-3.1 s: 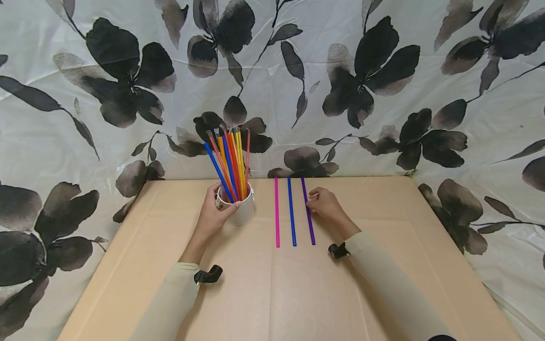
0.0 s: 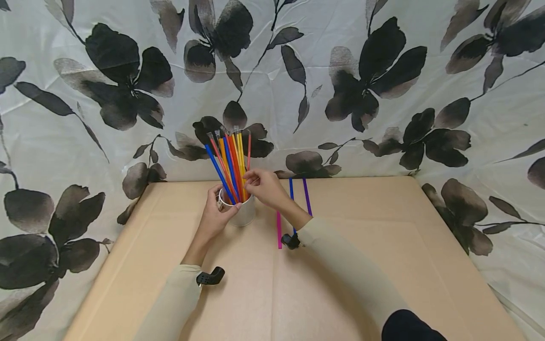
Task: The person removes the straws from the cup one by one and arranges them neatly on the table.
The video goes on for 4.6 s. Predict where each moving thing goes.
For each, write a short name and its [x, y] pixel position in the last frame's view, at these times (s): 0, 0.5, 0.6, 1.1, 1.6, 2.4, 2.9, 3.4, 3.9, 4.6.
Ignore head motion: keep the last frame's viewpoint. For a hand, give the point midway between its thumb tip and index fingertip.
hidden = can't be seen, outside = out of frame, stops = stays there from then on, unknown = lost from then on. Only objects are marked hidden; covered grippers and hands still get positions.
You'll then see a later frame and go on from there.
blue straw: [223, 181] [223, 181] [223, 181] [223, 181] [221, 183] [224, 175] [227, 169] [232, 165] [245, 163] [262, 152]
right hand: [242, 183] [232, 184] [230, 185] [222, 188] [219, 190] [224, 182] [225, 173] [229, 168] [241, 168] [258, 155]

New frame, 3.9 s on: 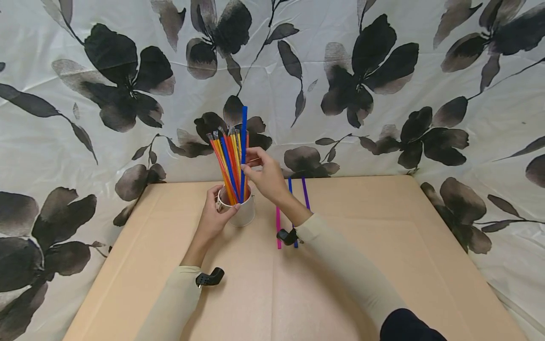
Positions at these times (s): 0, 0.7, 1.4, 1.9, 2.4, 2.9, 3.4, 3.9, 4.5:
blue straw: [244, 156] [260, 146] [279, 153] [293, 161] [308, 169] [320, 179] [324, 186] [326, 194] [325, 198]
right hand: [240, 159] [256, 147] [276, 155] [291, 161] [306, 166] [317, 175] [323, 182] [324, 188] [323, 192]

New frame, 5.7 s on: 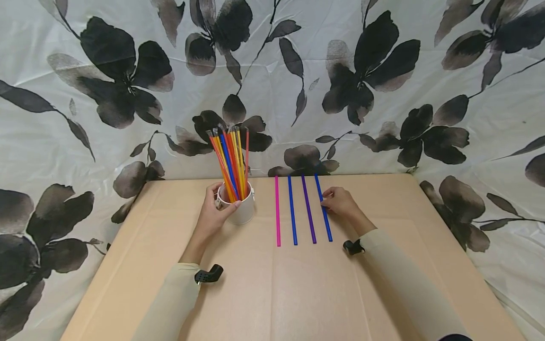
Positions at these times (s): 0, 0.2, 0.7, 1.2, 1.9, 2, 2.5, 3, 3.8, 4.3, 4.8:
right hand: [322, 200] [322, 200] [322, 199] [323, 194] [310, 184] [307, 183] [290, 177] [274, 175] [247, 175] [235, 175] [229, 176]

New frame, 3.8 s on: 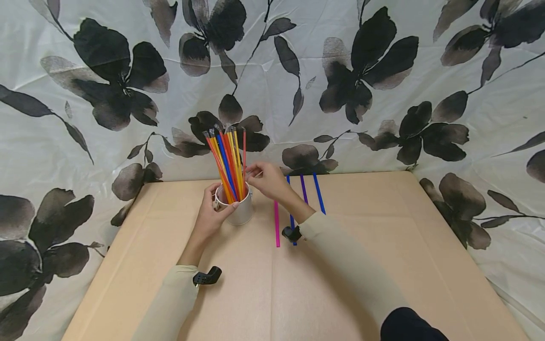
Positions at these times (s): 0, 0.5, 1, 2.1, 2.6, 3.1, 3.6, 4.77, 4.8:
blue straw: [228, 172] [228, 172] [228, 172] [218, 172] [219, 175] [225, 171] [229, 164] [235, 159] [236, 159]
right hand: [244, 176] [232, 175] [226, 177] [219, 177] [218, 181] [223, 175] [225, 167] [232, 158] [232, 158]

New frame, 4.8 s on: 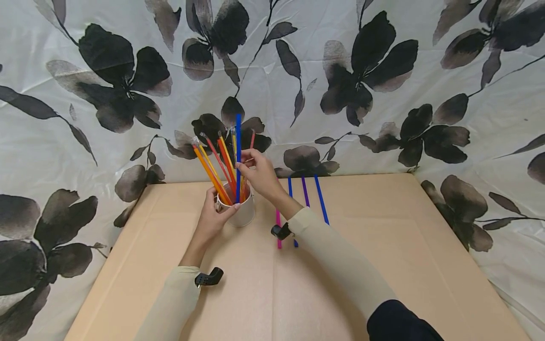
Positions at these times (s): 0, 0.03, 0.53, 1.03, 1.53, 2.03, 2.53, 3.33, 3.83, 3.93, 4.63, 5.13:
blue straw: [238, 160] [239, 160] [243, 156] [249, 149] [260, 149] [271, 153] [287, 157] [315, 173] [327, 183] [330, 185] [341, 195] [340, 204]
right hand: [235, 160] [235, 159] [240, 154] [245, 146] [257, 144] [269, 147] [284, 151] [313, 165] [326, 173] [329, 175] [339, 187] [338, 194]

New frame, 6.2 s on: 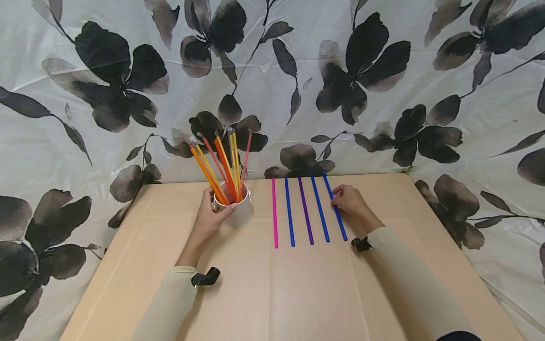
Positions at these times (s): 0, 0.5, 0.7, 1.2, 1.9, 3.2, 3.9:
right hand: [332, 198] [332, 198] [332, 196] [332, 190] [314, 180] [285, 181] [267, 184]

